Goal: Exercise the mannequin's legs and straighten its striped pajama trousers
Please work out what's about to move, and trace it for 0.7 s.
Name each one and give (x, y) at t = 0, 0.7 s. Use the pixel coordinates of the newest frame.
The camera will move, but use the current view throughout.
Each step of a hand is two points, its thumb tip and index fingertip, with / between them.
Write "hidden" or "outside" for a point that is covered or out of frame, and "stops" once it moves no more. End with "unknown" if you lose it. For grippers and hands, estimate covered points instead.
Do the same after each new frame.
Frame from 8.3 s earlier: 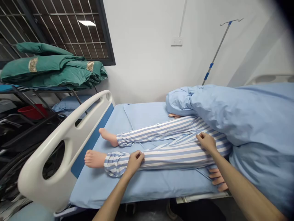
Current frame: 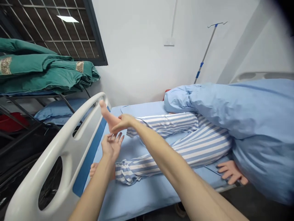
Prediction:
left hand: (112, 135)/(112, 134) (120, 162)/(117, 158)

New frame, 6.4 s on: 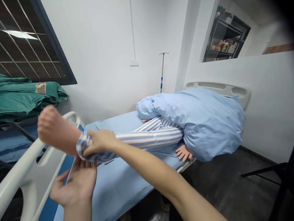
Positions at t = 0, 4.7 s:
mannequin's left leg in striped pajamas: (126, 141) (136, 166)
left hand: (69, 168)/(78, 153) (116, 164)/(113, 161)
right hand: (82, 156)/(88, 141) (128, 156)/(127, 154)

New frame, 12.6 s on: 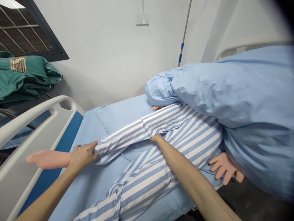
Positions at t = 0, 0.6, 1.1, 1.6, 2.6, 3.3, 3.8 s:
mannequin's right leg in striped pajamas: (124, 138) (128, 140) (129, 138) (127, 141) (133, 141) stops
mannequin's left leg in striped pajamas: (145, 184) (145, 184) (145, 184) (145, 184) (151, 181) (149, 178) (148, 177)
left hand: (97, 154)/(98, 146) (101, 159)/(103, 149) (98, 163)/(97, 154) (97, 164)/(96, 152) outside outside/(104, 203) outside/(103, 208)

